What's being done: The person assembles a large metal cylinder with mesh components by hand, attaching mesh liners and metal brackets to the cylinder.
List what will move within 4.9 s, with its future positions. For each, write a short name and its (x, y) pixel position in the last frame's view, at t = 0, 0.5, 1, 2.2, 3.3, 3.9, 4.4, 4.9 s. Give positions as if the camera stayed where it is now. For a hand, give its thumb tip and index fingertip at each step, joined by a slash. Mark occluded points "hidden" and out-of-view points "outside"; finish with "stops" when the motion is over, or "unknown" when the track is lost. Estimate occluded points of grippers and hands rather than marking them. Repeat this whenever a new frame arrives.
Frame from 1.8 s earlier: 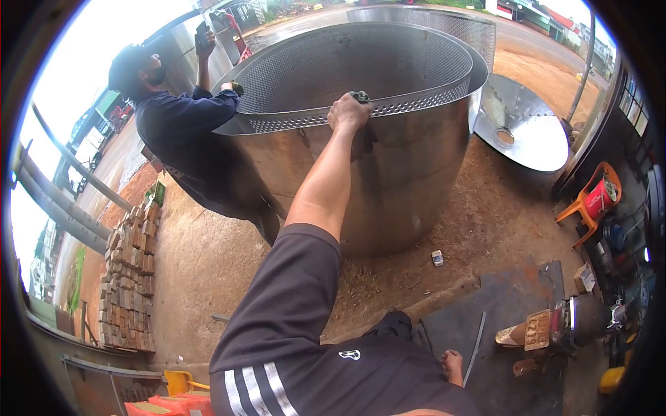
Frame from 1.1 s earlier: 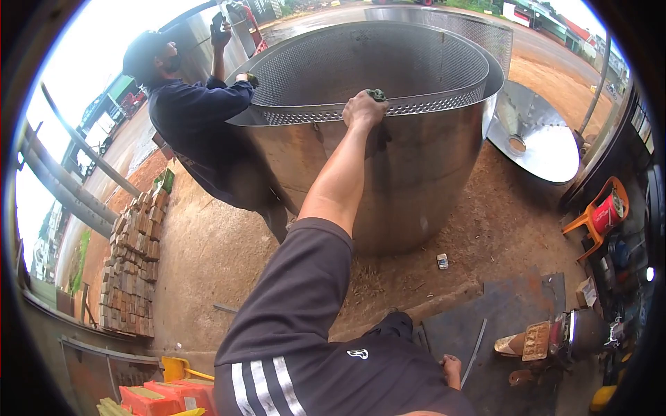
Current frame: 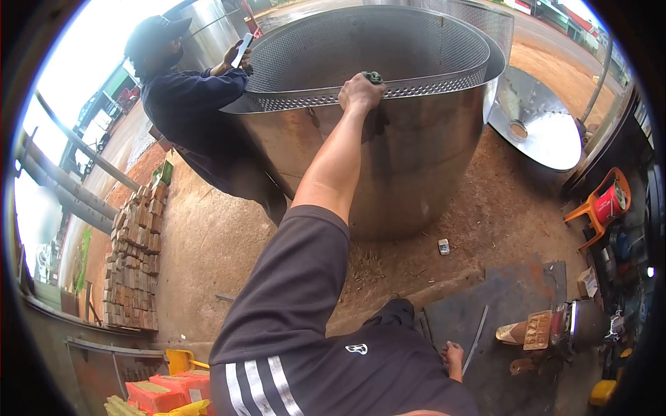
black and green work gloves: (376, 99) (376, 101) (371, 118) (366, 118) (373, 114) (375, 99) stops
right hand: (448, 341)/(447, 343) (448, 341)/(447, 343) (471, 321)/(472, 321) unknown

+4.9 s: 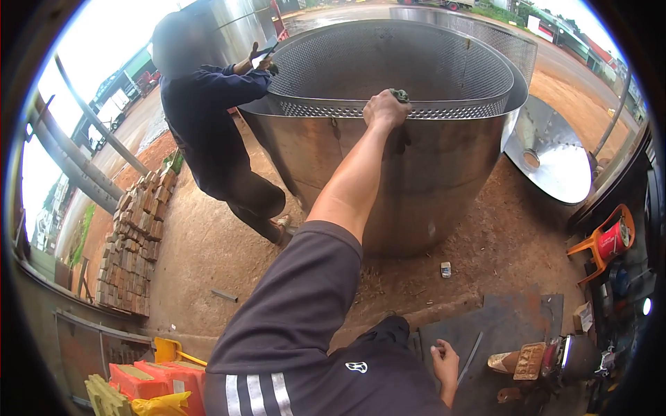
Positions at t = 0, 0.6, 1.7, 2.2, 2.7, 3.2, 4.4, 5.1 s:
black and green work gloves: (402, 114) (401, 114) (401, 118) (401, 118) (401, 117) (402, 119) (390, 135) (379, 128)
right hand: (434, 349)/(440, 341) (435, 349)/(441, 342) (431, 351)/(438, 343) (427, 349)/(433, 341) (426, 344)/(432, 337) (428, 348)/(434, 341) (438, 353)/(442, 347) (443, 359)/(442, 360)

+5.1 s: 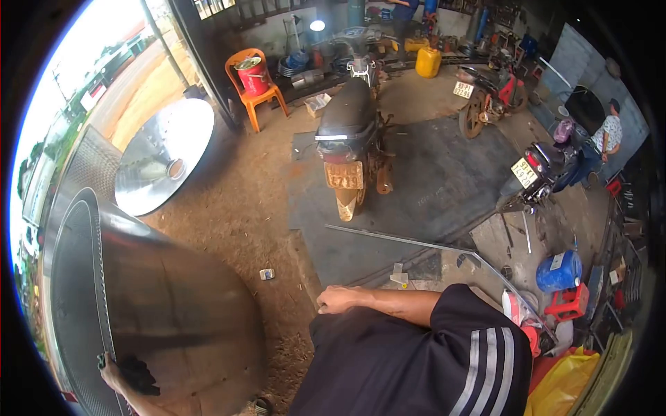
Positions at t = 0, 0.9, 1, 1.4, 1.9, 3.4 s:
right hand: (321, 312)/(325, 308) (334, 308)/(333, 303) (333, 308)/(333, 303) (335, 310)/(334, 303) stops

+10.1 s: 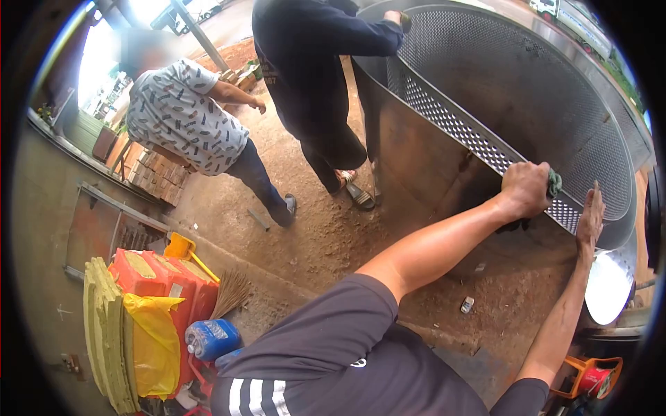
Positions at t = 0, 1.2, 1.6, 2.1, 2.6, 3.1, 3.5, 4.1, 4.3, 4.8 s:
black and green work gloves: (543, 191) (314, 332) (353, 284) (335, 309) (340, 305) (340, 304) (341, 304) (340, 304) (338, 305) (345, 291)
left hand: (548, 195)/(541, 180) (322, 326)/(313, 323) (359, 293)/(350, 296) (341, 314)/(332, 312) (344, 310)/(335, 310) (344, 310)/(335, 311) (345, 311)/(336, 313) (344, 311)/(335, 313) (344, 310)/(334, 312) (355, 290)/(348, 290)
right hand: (590, 191)/(596, 181) (572, 196)/(583, 190) (572, 196)/(579, 192) unknown

